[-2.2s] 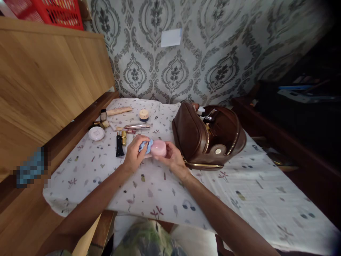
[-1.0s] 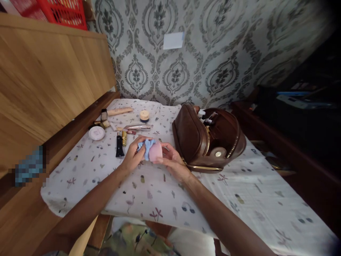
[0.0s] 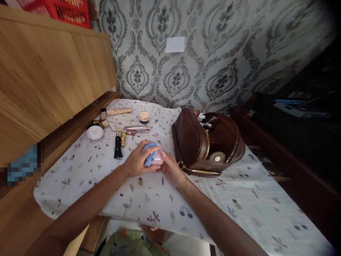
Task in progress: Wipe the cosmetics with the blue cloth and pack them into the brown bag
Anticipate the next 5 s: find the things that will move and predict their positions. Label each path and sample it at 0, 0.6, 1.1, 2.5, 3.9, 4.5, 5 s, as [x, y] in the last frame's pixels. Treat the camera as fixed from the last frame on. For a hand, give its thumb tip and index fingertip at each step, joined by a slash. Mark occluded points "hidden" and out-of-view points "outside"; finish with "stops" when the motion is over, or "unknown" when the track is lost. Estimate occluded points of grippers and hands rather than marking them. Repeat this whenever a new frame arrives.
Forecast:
blue cloth: [150, 151] [145, 152] [148, 156] [202, 146] [202, 146] [200, 146] [145, 149]
round pink jar: [157, 157] [156, 153] [158, 157] [212, 136] hidden [204, 146] [204, 146]
left hand: [159, 168]/[160, 148] [159, 165]/[154, 149] [159, 166]/[158, 148] [196, 150]/[213, 149] [197, 151]/[215, 149] [194, 149]/[211, 145] [150, 151]/[151, 144]
right hand: [160, 151]/[154, 155] [158, 158]/[156, 151] [161, 152]/[155, 156] [213, 139]/[208, 131] [206, 139]/[202, 137] [213, 185]/[219, 197] [177, 184]/[172, 175]

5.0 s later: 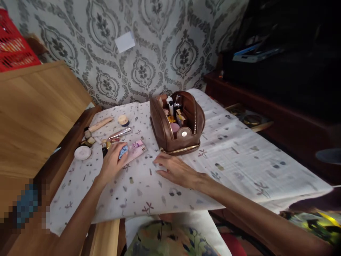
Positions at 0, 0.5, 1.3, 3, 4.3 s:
blue cloth: [123, 151] [128, 165] [126, 154] [128, 147] [132, 157]
long pale pink tube with silver cap: [133, 156] [133, 156] [129, 168] [126, 152] [129, 146]
left hand: [127, 152]/[128, 145] [133, 164]/[133, 158] [130, 147]/[132, 148] [127, 146]/[130, 139] [134, 155]/[139, 150]
right hand: [158, 170]/[153, 165] [140, 163]/[132, 155] [139, 162]/[136, 159] [133, 155]/[133, 155] [135, 163]/[138, 147]

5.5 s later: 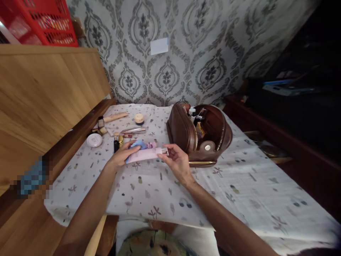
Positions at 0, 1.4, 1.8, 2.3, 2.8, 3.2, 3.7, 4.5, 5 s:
blue cloth: [138, 145] [191, 128] [190, 128] [192, 128] [191, 128] [190, 128] [191, 128] [190, 128] [170, 141]
long pale pink tube with silver cap: [146, 154] [256, 116] [198, 106] [185, 114] [186, 116] [186, 115] [187, 116] [190, 119] hidden
left hand: [142, 146]/[141, 145] [194, 126]/[185, 133] [193, 126]/[185, 133] [194, 125]/[186, 132] [193, 125]/[185, 132] [193, 126]/[185, 132] [194, 126]/[186, 132] [193, 126]/[185, 133] [174, 139]/[170, 144]
right hand: [158, 156]/[163, 148] [284, 106]/[258, 113] [203, 111]/[211, 101] [191, 124]/[190, 115] [190, 122]/[192, 110] [191, 119]/[190, 111] [192, 121]/[189, 115] [199, 118]/[196, 116] [194, 114]/[192, 111]

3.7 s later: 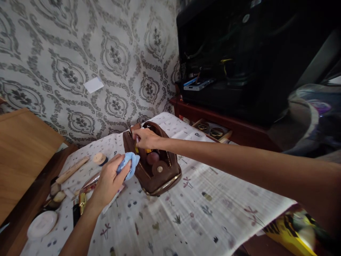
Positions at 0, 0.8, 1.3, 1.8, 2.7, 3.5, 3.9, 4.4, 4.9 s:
blue cloth: [129, 164] [126, 166] [117, 188] [109, 202] [100, 210] [102, 215] [107, 213] [97, 209] [88, 213]
short pink tube with purple print: [114, 190] [114, 190] [114, 190] [114, 190] [114, 190] [115, 201] [121, 204] [116, 206] [110, 213]
left hand: [129, 161]/[126, 171] [126, 163]/[124, 173] [119, 183]/[120, 188] [109, 197]/[111, 194] [102, 206]/[99, 210] [103, 219]/[104, 213] [112, 210]/[114, 200] [99, 202]/[101, 207] [90, 204]/[90, 220]
right hand: [139, 146]/[134, 141] [140, 143]/[138, 141] [129, 145]/[128, 142] [124, 153]/[121, 149] [124, 232]/[128, 232] [123, 204]/[118, 189] [120, 211]/[119, 203] [120, 212]/[118, 204] [117, 218]/[110, 209]

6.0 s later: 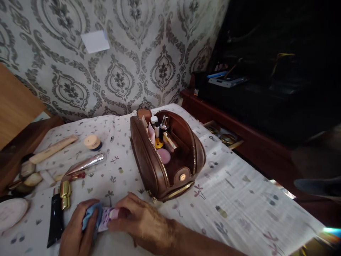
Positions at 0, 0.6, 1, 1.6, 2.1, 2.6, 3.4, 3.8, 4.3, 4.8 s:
blue cloth: [92, 215] [93, 228] [83, 241] [105, 241] [137, 218] [143, 187] stops
short pink tube with purple print: [111, 216] [111, 217] [114, 220] outside [242, 220] [203, 159] [179, 154] [156, 143] [152, 144] hidden
left hand: [94, 214]/[97, 205] [95, 229]/[100, 211] [96, 235]/[92, 219] [119, 223]/[110, 207] [149, 202]/[143, 183] [135, 192]/[161, 168] [134, 194]/[158, 169] stops
right hand: [121, 227]/[105, 229] [114, 229]/[107, 222] [112, 229]/[110, 210] outside [303, 241]/[262, 201] [228, 166]/[214, 153] [176, 154]/[179, 154] [156, 143]/[151, 142] [153, 145]/[146, 145] [154, 149]/[143, 141]

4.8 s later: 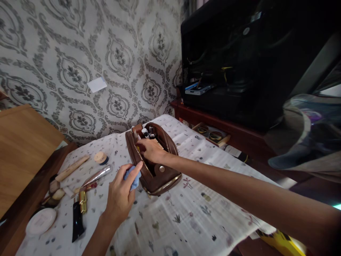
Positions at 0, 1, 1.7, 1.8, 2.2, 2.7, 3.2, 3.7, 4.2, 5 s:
blue cloth: [133, 177] [133, 177] [134, 180] [130, 184] [110, 201] [109, 206] [111, 206] [108, 205] [87, 202] [38, 219]
gold cosmetic tube: [83, 201] [83, 201] [83, 201] [83, 201] [83, 201] [83, 201] [83, 201] [83, 201] [76, 198] [101, 200]
left hand: [128, 183]/[141, 162] [130, 179]/[143, 162] [133, 181]/[134, 163] [131, 184]/[128, 165] [107, 202]/[116, 190] [107, 208]/[114, 199] [109, 209]/[117, 199] [103, 209]/[110, 198] [82, 212]/[86, 197] [36, 220]/[32, 210]
right hand: [142, 152]/[135, 148] [144, 153]/[138, 155] [161, 195]/[161, 203] [156, 211]/[162, 219] [139, 217]/[140, 221] [163, 187]/[155, 184] [162, 193]/[156, 193] [126, 210]/[122, 212] [107, 224]/[105, 232] [115, 216]/[112, 223]

